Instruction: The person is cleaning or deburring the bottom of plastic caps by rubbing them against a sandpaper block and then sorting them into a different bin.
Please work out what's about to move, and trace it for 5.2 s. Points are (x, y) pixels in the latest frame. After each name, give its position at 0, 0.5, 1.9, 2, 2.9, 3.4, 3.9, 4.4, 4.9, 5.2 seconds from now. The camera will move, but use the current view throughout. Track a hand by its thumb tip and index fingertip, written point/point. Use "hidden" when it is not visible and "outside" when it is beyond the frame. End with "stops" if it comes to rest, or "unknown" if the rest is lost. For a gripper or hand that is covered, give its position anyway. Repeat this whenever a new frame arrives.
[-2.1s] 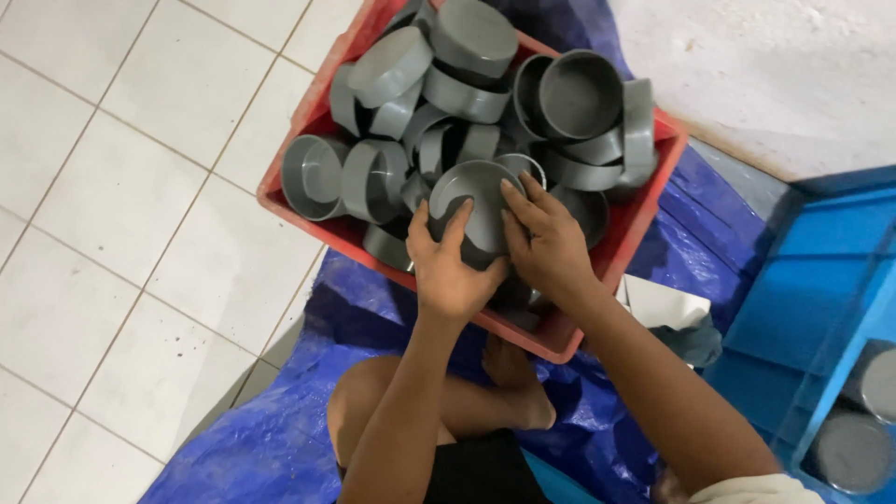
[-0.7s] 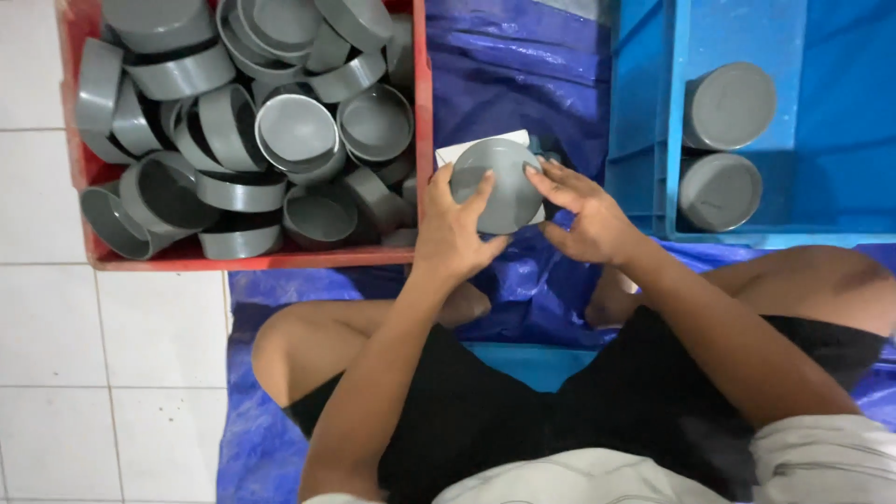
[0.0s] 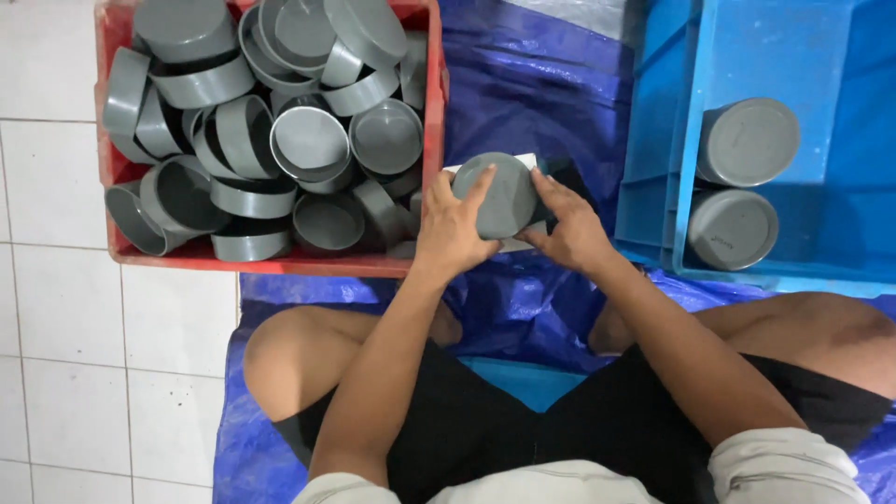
gray plastic cap: (494, 195) (496, 195) (506, 212) (506, 211) (510, 211) (506, 211) (506, 211) (505, 210) (507, 213) (508, 216)
dark blue-gray rag: hidden hidden (554, 206) (554, 207) (548, 215) (553, 211) (545, 234) (546, 231) (518, 246) (544, 213)
left hand: (499, 245)/(490, 167) (503, 245)/(492, 171) (514, 264)/(504, 195) (513, 261)/(504, 194) (517, 259)/(503, 194) (524, 258)/(493, 194) (525, 256)/(492, 193) (525, 254)/(491, 192) (508, 260)/(510, 203) (511, 262)/(512, 206)
right hand: (517, 238)/(532, 170) (512, 239)/(536, 178) (526, 246)/(513, 232) (528, 252)/(511, 234) (535, 227)/(531, 210) (550, 225)/(550, 208) (534, 243)/(533, 224) (550, 245)/(536, 225) (523, 272)/(509, 239) (541, 241)/(534, 206)

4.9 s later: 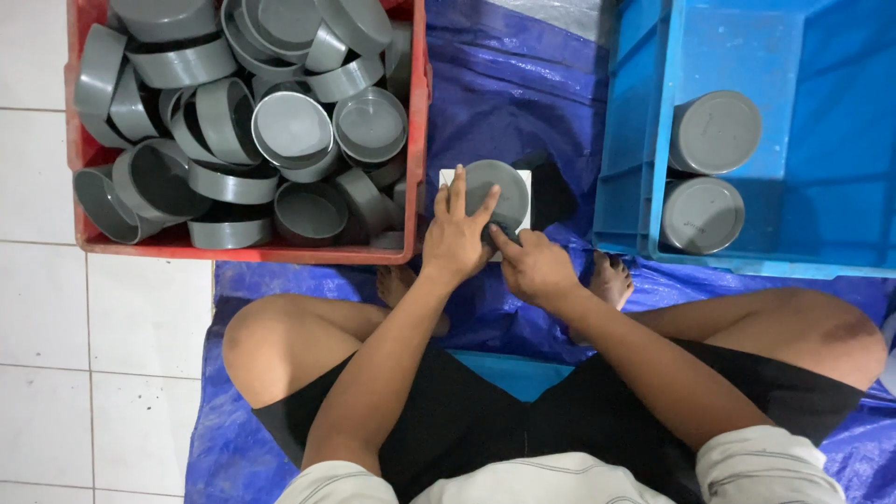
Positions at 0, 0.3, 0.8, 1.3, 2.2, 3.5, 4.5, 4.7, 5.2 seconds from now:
dark blue-gray rag: (501, 234) (526, 201) (518, 205) (521, 199) (520, 196) (521, 202) (526, 209) (523, 197) (524, 199)
left hand: (492, 246)/(493, 189) (494, 248)/(495, 193) (494, 248)/(494, 193) (489, 251)/(494, 194) (504, 247)/(492, 195) (493, 250)/(498, 190) (483, 226)/(496, 194) (484, 240)/(495, 195) (487, 247)/(495, 195)
right hand: (506, 258)/(492, 226) (523, 228)/(517, 193) (509, 229)/(500, 206) (510, 226)/(502, 204) (511, 219)/(507, 200) (505, 230)/(502, 210) (502, 246)/(490, 225) (515, 221)/(509, 203) (517, 218)/(512, 202)

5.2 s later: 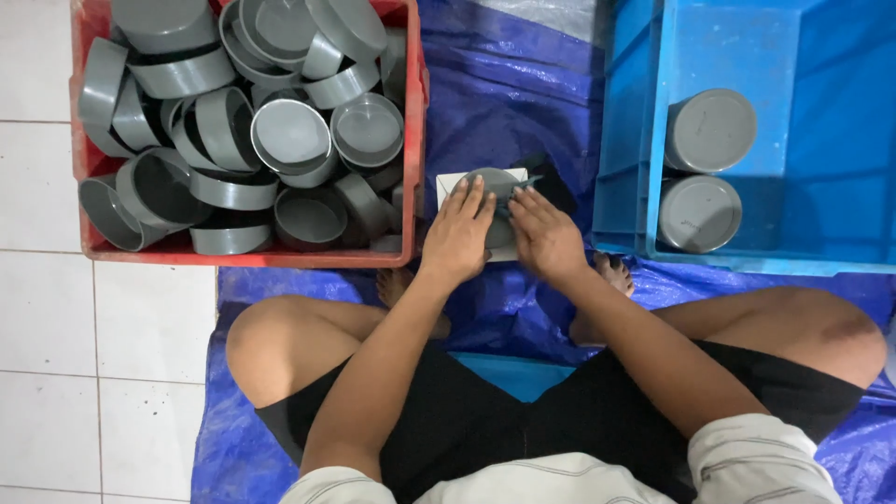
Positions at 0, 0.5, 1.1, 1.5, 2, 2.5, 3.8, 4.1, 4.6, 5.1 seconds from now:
right hand: (513, 219)/(508, 204) (515, 218)/(510, 203) (507, 226)/(502, 212) (512, 222)/(507, 206) (515, 218)/(507, 204) (519, 214)/(514, 198) (504, 231)/(500, 217) (497, 244)/(491, 227) (491, 255)/(484, 239) (506, 231)/(501, 214)

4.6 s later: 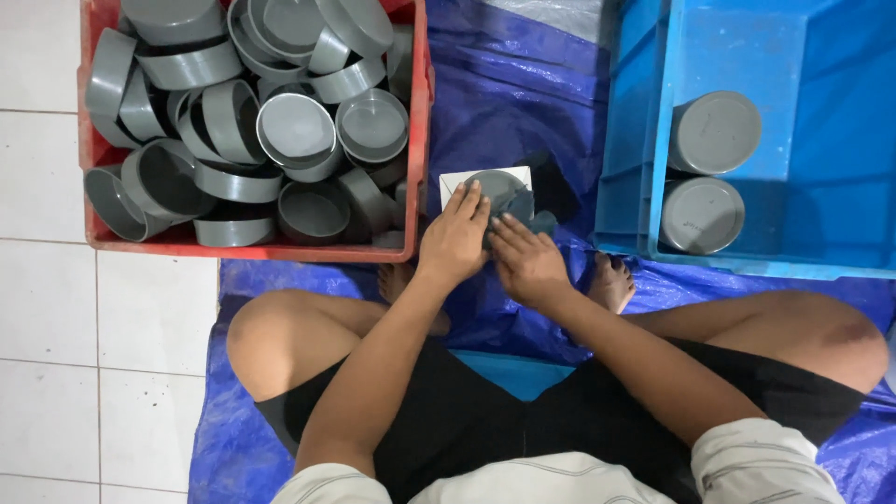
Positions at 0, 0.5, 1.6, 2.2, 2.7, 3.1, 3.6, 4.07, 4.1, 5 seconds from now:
dark blue-gray rag: (519, 216) (524, 201) (527, 203) (525, 202) (523, 225) (520, 195) (521, 195) (526, 207) (526, 204) (526, 218)
right hand: (494, 252)/(487, 236) (509, 229)/(504, 212) (507, 237)/(502, 222) (508, 234)/(503, 219) (501, 259)/(497, 241) (513, 215)/(508, 202) (514, 215)/(510, 199) (509, 238)/(503, 224) (510, 233)/(503, 219) (509, 249)/(503, 234)

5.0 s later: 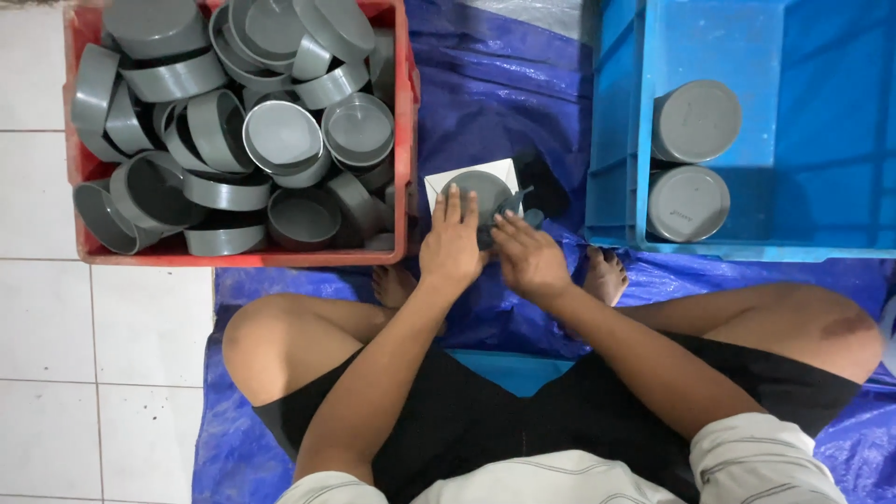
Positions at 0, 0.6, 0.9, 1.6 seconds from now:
dark blue-gray rag: (514, 214) (513, 218) (508, 195) (510, 203)
left hand: (485, 255)/(471, 196) (472, 251)/(472, 195) (470, 241)/(478, 197) (467, 242)/(478, 196)
right hand: (498, 245)/(491, 231) (490, 253)/(482, 236) (501, 219)/(495, 204) (496, 240)/(487, 223)

